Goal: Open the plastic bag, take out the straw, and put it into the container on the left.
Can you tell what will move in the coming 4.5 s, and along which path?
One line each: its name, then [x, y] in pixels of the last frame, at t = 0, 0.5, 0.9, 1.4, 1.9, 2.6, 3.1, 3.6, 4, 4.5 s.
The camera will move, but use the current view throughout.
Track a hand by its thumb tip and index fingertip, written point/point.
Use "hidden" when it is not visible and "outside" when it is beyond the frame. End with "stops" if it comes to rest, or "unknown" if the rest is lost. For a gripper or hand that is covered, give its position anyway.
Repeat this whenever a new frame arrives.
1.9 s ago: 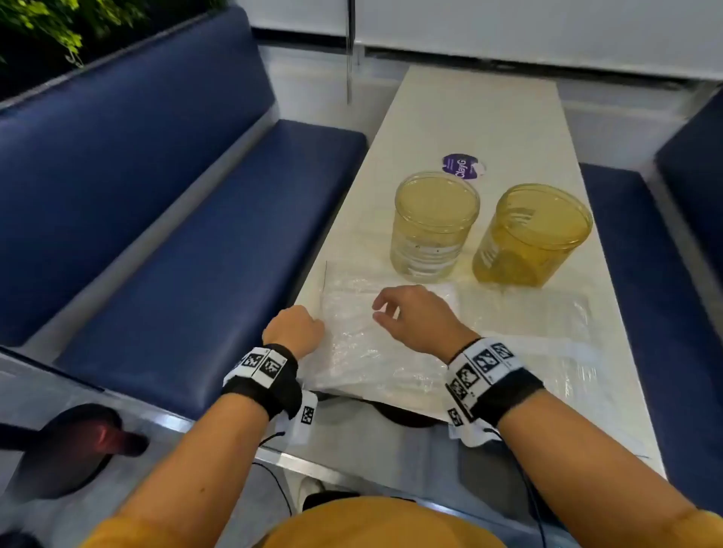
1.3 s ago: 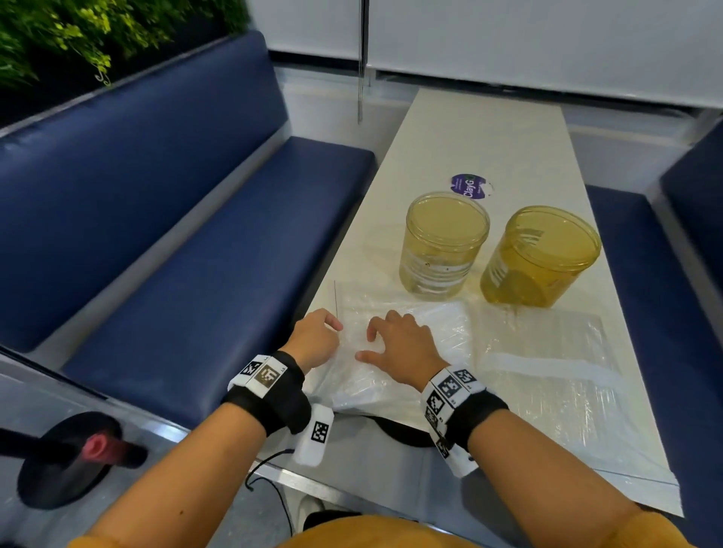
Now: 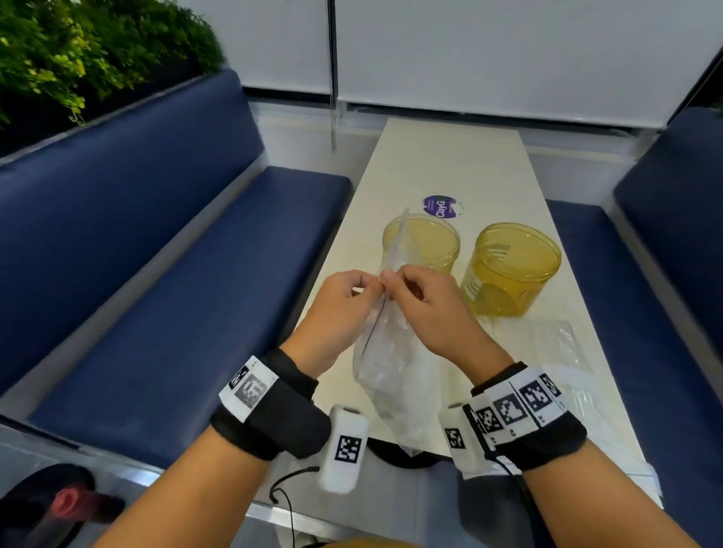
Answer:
clear plastic zip bag: [395, 345] [411, 331] [416, 335] [416, 337] [425, 326] [441, 332] [427, 340] [421, 343] [421, 355] [417, 355]
bundle of wrapped straws: hidden hidden hidden hidden hidden hidden [412, 306] [416, 266] [390, 221] [387, 204]
left hand: [380, 272]/[391, 294] [390, 271]/[398, 288] [403, 269]/[407, 293] [387, 279]/[407, 277] [362, 263]/[392, 243] [391, 283]/[416, 244] [375, 283]/[397, 238] [426, 300]/[392, 247] [407, 250]/[409, 255] [415, 275]/[393, 264]
right hand: [386, 273]/[392, 303] [407, 285]/[414, 307] [407, 272]/[410, 301] [421, 280]/[417, 281] [491, 273]/[480, 260] [478, 247]/[478, 242] [423, 322]/[390, 289] [397, 240]/[393, 233] [355, 216]/[374, 169] [360, 201]/[373, 212]

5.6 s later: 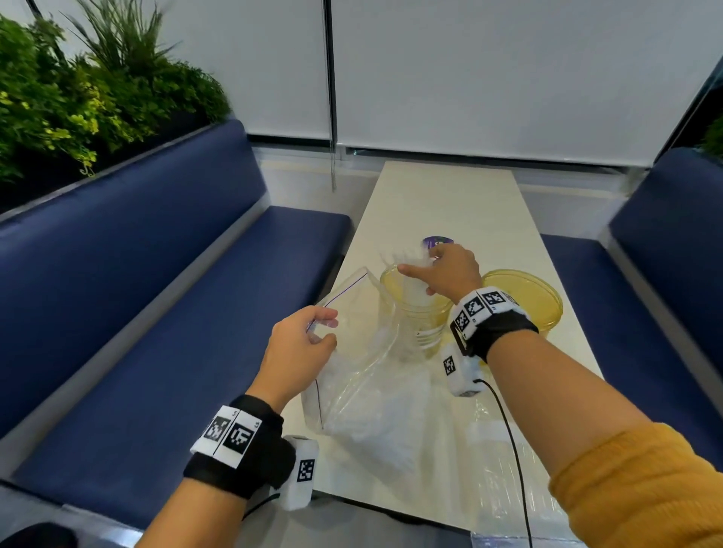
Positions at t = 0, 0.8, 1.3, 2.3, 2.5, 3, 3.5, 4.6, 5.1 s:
clear plastic zip bag: [371, 384] [367, 393] [358, 394] [365, 402] [363, 397] [347, 387] [354, 387] [353, 395] [348, 390]
bundle of wrapped straws: hidden hidden [341, 359] [329, 263] [371, 196] [418, 248] [409, 283] hidden hidden
left hand: [330, 332]/[338, 313] [318, 319]/[347, 296] [322, 296]/[347, 300] [365, 319]/[350, 325] [361, 343]/[337, 321] [328, 324]/[318, 305] [330, 311]/[333, 296] [313, 296]/[344, 287] [314, 286]/[342, 293]
right hand: [401, 263]/[429, 258] [359, 373]/[337, 335] [330, 350]/[321, 331] [303, 256]/[317, 255] [349, 158]/[357, 175] [402, 224]/[421, 228] [415, 253]/[416, 252] [336, 389]/[320, 354] [321, 329]/[322, 334]

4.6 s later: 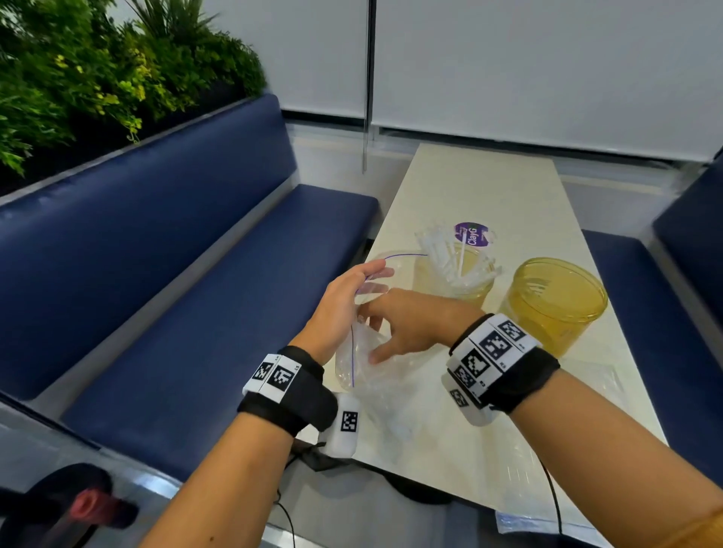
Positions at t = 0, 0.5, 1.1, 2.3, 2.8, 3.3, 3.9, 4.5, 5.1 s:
clear plastic zip bag: [390, 367] [387, 362] [399, 368] [391, 352] [395, 351] [394, 351] [394, 360] [390, 358] [400, 368]
bundle of wrapped straws: hidden [381, 320] [372, 243] [469, 233] [458, 257] hidden hidden hidden hidden
bundle of wrapped straws: hidden hidden hidden hidden hidden hidden hidden [393, 300] [365, 236]
left hand: [356, 268]/[387, 262] [361, 257]/[383, 268] [380, 277]/[387, 299] [371, 282]/[378, 285] [384, 274]/[389, 278] [366, 282]/[387, 272] [364, 263]/[389, 260] [353, 251]/[386, 268] [380, 269]/[395, 275]
right hand: [373, 360]/[357, 326] [362, 301]/[362, 306] [333, 241]/[359, 210] [450, 228]/[467, 235] [467, 188]/[469, 163] [428, 229]/[434, 226] [372, 358]/[358, 322] [365, 271]/[364, 271] [325, 263]/[353, 232]

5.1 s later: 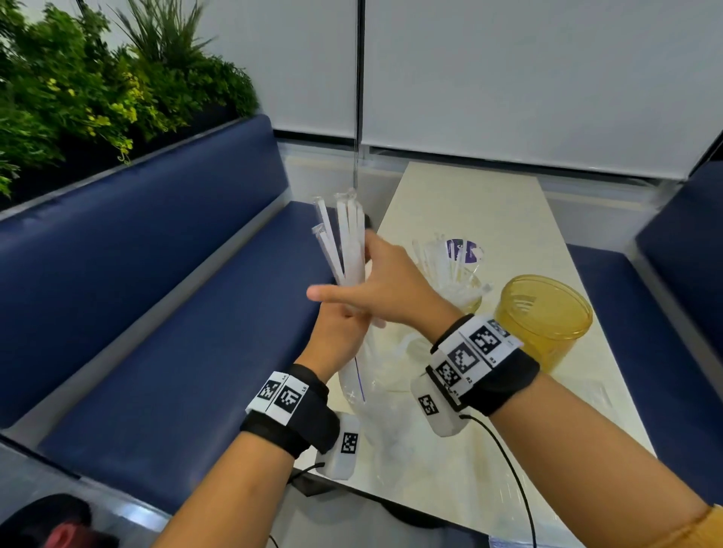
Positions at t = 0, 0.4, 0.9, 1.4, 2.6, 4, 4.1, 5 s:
clear plastic zip bag: [390, 390] [388, 383] [376, 372] [390, 371] [389, 381] [399, 397] [398, 398] [370, 372]
bundle of wrapped straws: [351, 260] [403, 193] [460, 226] [451, 272] hidden hidden hidden hidden
bundle of wrapped straws: hidden hidden hidden hidden [366, 375] [362, 289] [360, 285] [465, 205]
left hand: [369, 290]/[383, 295] [390, 321]/[372, 315] [340, 304]/[362, 292] [361, 294]/[381, 281] [362, 281]/[388, 272] [386, 297]/[387, 321] [381, 293]/[385, 318] [343, 309]/[357, 295]
right hand: [312, 286]/[340, 254] [380, 171]/[385, 200] [442, 209]/[454, 223] [437, 218]/[462, 187] [362, 385]/[362, 380] [318, 238]/[324, 214] [317, 255]/[345, 205] [454, 150]/[453, 163]

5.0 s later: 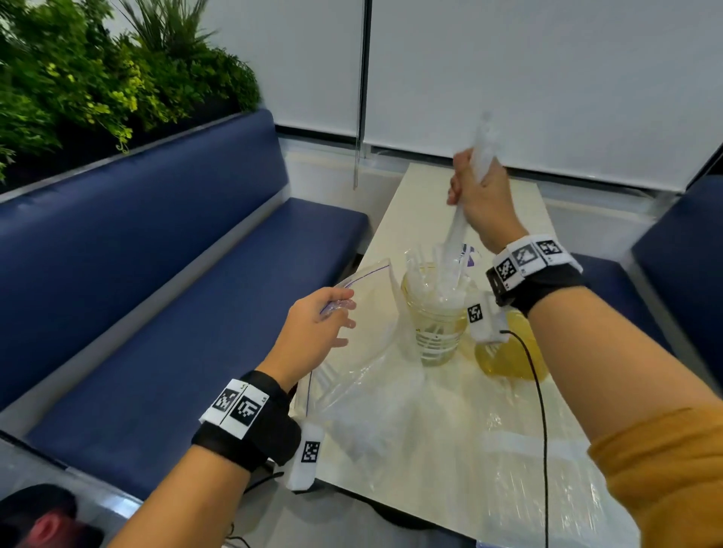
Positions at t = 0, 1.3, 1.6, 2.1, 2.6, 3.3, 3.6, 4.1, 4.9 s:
clear plastic zip bag: [364, 373] [382, 367] [375, 365] [364, 366] [370, 369] [386, 371] [386, 371] [391, 369] [391, 373]
bundle of wrapped straws: [465, 209] [435, 286] hidden hidden hidden hidden hidden hidden hidden
bundle of wrapped straws: hidden hidden hidden [347, 377] [362, 323] [350, 262] [350, 264] [351, 267] [356, 278]
left hand: [339, 309]/[354, 295] [351, 315]/[378, 274] [332, 315]/[361, 275] [328, 313]/[354, 275] [353, 303]/[358, 282] [369, 297]/[370, 300] [381, 299]/[377, 296] [374, 297]/[372, 304] [377, 295]/[379, 306]
right hand: [457, 153]/[455, 167] [418, 231]/[423, 242] [373, 333]/[356, 332] [355, 388]/[361, 380] [352, 305]/[344, 298] [332, 247]/[340, 242] [341, 239]/[343, 238] [333, 240]/[342, 248] [331, 207]/[327, 216]

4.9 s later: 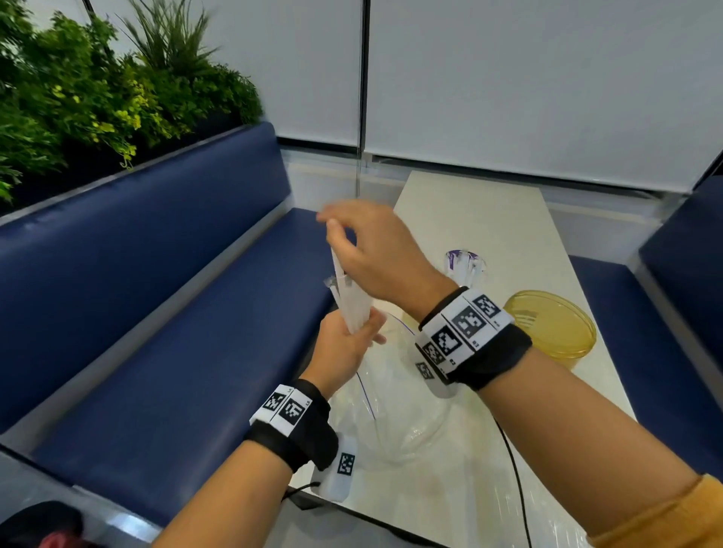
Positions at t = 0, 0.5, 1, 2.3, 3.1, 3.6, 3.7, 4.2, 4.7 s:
clear plastic zip bag: [395, 390] [390, 394] [386, 399] [384, 367] [386, 366] [385, 384] [380, 391] [330, 363] [339, 343]
bundle of wrapped straws: [355, 299] [352, 295] [349, 291] [467, 248] [452, 288] stops
bundle of wrapped straws: hidden hidden hidden hidden hidden hidden hidden [376, 362] [392, 336]
left hand: [379, 310]/[382, 321] [366, 315]/[381, 322] [366, 301]/[371, 291] [367, 319]/[364, 304] [358, 316]/[374, 294] [362, 325]/[393, 297] [364, 335]/[401, 302] [356, 365]/[403, 335] [343, 309]/[361, 293]
right hand: [330, 224]/[327, 231] [319, 264]/[335, 286] [309, 298]/[339, 267] [461, 192]/[464, 193] [443, 229]/[450, 238] [359, 385]/[383, 380] [363, 385]/[382, 375] [377, 381]/[377, 364] [434, 371]/[425, 366]

